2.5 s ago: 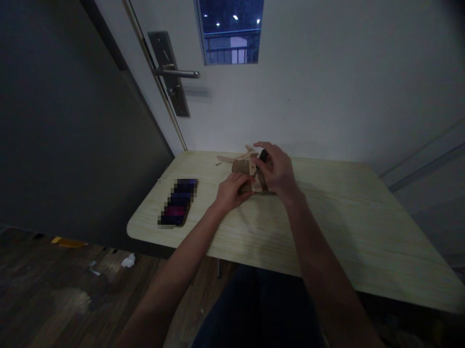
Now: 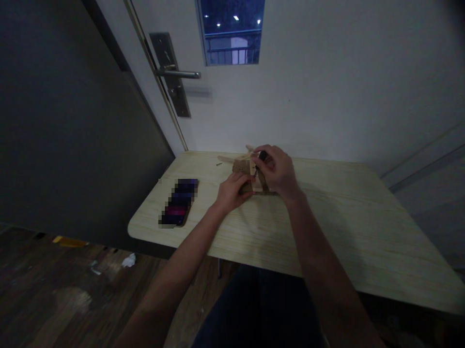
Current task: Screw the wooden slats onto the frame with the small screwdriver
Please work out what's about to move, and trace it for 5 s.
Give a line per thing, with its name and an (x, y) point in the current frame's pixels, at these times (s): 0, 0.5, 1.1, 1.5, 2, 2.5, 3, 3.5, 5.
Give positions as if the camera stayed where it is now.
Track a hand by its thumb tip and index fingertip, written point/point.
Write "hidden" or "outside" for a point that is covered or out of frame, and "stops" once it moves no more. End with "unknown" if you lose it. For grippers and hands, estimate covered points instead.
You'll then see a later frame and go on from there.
right hand: (253, 159)/(253, 155) (252, 160)/(249, 154) (254, 159)/(249, 155) (255, 157)/(252, 152) (254, 158)/(253, 151) (256, 158)/(253, 147) (259, 158)/(250, 148) (262, 155)/(252, 147) (256, 160)/(252, 149)

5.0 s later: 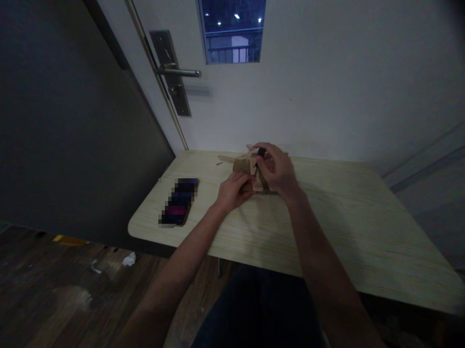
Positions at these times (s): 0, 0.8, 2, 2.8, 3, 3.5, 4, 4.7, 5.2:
right hand: (257, 159)/(253, 148) (256, 160)/(252, 147) (259, 164)/(250, 150) (253, 162)/(252, 159) (257, 163)/(251, 159) (254, 160)/(254, 153) (260, 158)/(251, 144) (262, 154)/(254, 147) (256, 156)/(261, 151)

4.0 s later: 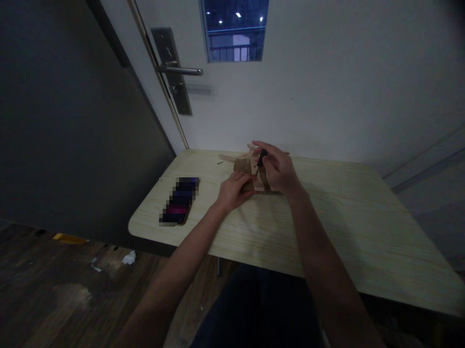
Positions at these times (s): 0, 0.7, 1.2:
right hand: (262, 157)/(252, 143) (264, 153)/(255, 146) (258, 155)/(262, 150)

